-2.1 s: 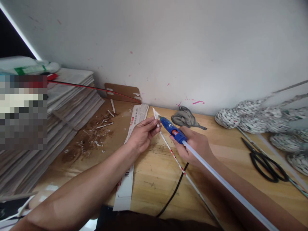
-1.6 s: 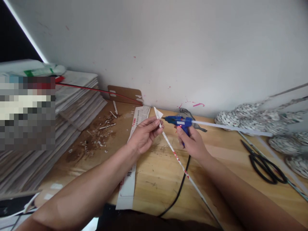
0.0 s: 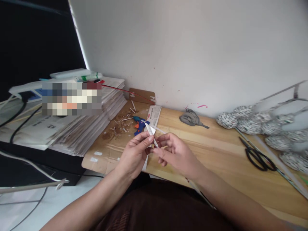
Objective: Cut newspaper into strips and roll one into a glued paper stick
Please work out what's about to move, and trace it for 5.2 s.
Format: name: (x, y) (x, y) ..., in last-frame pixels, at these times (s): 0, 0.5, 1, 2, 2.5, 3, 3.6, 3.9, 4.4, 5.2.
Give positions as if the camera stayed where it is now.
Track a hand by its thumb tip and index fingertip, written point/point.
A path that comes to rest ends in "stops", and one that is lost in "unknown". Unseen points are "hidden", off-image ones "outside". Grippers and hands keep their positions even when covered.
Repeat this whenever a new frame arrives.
rolled newspaper stick: (179, 170) (186, 161) (179, 154) (194, 173) (195, 171) (180, 157) (195, 178) (181, 158) (181, 161) (194, 179)
left hand: (154, 137)/(153, 135) (167, 141)/(162, 141) (167, 142)/(164, 142) (166, 143)/(163, 145) (167, 146)/(165, 143) (167, 145)/(165, 145) (171, 148)/(166, 148) (170, 147)/(165, 148) (172, 150)/(167, 150) (173, 152)/(169, 150)
right hand: (155, 148)/(158, 143) (171, 150)/(170, 149) (173, 148)/(171, 155) (169, 150)/(171, 160) (172, 150)/(173, 162) (171, 151)/(169, 158) (174, 153)/(176, 165) (171, 153)/(172, 161) (171, 155)/(170, 162) (173, 152)/(174, 166)

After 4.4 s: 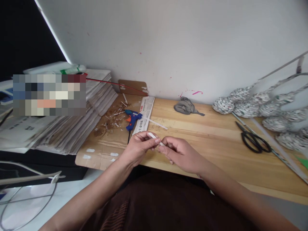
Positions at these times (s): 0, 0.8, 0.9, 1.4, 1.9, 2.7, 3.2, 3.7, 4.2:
rolled newspaper stick: (171, 151) (183, 168) (183, 168) (187, 168) (189, 174) (190, 167) (194, 169) (196, 168) (194, 152)
left hand: (161, 141)/(157, 141) (162, 143)/(159, 141) (162, 143)/(159, 142) (166, 143)/(162, 142) (165, 140)/(162, 143) (165, 139)/(166, 138) (162, 133)/(160, 134) (159, 129)/(157, 130) (161, 130)/(159, 128)
right hand: (160, 146)/(161, 153) (162, 143)/(164, 157) (162, 144)/(163, 157) (165, 145)/(167, 159) (165, 145)/(164, 158) (170, 144)/(168, 158) (174, 148)/(173, 160) (178, 150)/(176, 162) (197, 154)/(195, 161)

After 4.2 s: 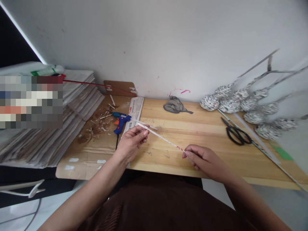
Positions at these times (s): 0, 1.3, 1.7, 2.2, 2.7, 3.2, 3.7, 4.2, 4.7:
blue hot glue gun: (122, 119) (122, 119) (122, 119) (120, 117) (124, 113) (121, 111) (122, 113) (125, 113) (108, 106)
rolled newspaper stick: (183, 151) (157, 158) (145, 161) (134, 162) (133, 164) (124, 160) (131, 159) (130, 153) (134, 160)
left hand: (149, 132)/(147, 129) (131, 131)/(132, 132) (110, 135)/(115, 135) (103, 139)/(107, 136) (106, 140)/(107, 134) (84, 133)/(84, 128) (93, 129)/(91, 129) (88, 124)/(87, 122) (96, 129)/(96, 126)
right hand: (186, 152)/(185, 159) (154, 157)/(157, 161) (135, 139)/(139, 146) (111, 125)/(122, 124) (115, 119)/(121, 120) (114, 116)/(121, 121) (118, 117)/(124, 125) (120, 117)/(127, 124) (103, 109)/(110, 122)

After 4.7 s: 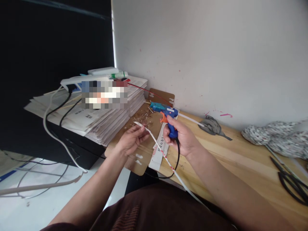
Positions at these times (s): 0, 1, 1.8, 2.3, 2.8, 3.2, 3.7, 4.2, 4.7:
blue hot glue gun: (169, 114) (195, 122) (195, 130) (195, 130) (196, 130) (194, 132) (194, 130) (194, 130) (192, 134)
rolled newspaper stick: (171, 167) (172, 158) (187, 163) (189, 166) (187, 168) (189, 173) (189, 175) (187, 171) (186, 172)
left hand: (145, 128)/(145, 126) (148, 116)/(147, 116) (172, 128)/(168, 124) (172, 128)/(167, 123) (168, 129)/(166, 124) (170, 131)/(167, 124) (170, 133)/(168, 125) (168, 131)/(166, 124) (167, 128)/(167, 125)
right hand: (167, 116)/(166, 127) (190, 123)/(188, 130) (188, 138)/(186, 143) (190, 137)/(185, 141) (190, 137)/(188, 142) (192, 139)/(186, 144) (192, 136)/(185, 142) (190, 137)/(186, 143) (185, 144)/(185, 149)

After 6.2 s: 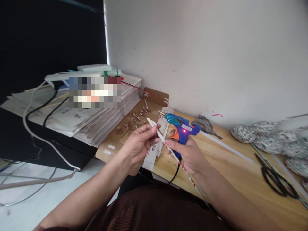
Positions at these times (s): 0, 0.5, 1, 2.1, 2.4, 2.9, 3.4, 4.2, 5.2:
blue hot glue gun: (183, 128) (181, 130) (182, 129) (165, 130) (161, 130) (161, 130) (155, 134) (143, 134) (149, 132)
rolled newspaper stick: (187, 175) (188, 175) (188, 176) (170, 167) (158, 170) (159, 179) (150, 185) (150, 189) (152, 184)
left hand: (159, 128)/(158, 128) (162, 130)/(159, 132) (163, 130)/(160, 131) (141, 130)/(139, 129) (118, 131)/(118, 129) (127, 142)/(131, 137) (115, 154)/(120, 154) (124, 163)/(131, 163) (131, 156)/(137, 156)

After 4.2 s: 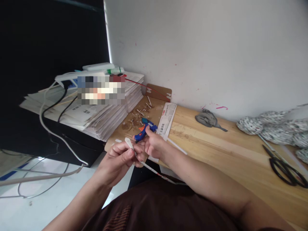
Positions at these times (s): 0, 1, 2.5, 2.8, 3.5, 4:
blue hot glue gun: (148, 128) (154, 127) stops
rolled newspaper stick: (158, 174) (160, 170) (219, 171) (231, 176) (234, 183) (235, 192)
left hand: (133, 152)/(139, 152) (139, 146)/(144, 146) (195, 135)/(188, 133) (202, 137)/(194, 136) (205, 145)/(199, 141) (202, 151)/(194, 148)
right hand: (148, 126)/(138, 134) (153, 126)/(145, 132) (207, 163)/(199, 166) (225, 174)/(217, 178) (229, 180)/(224, 190) (228, 187)/(223, 196)

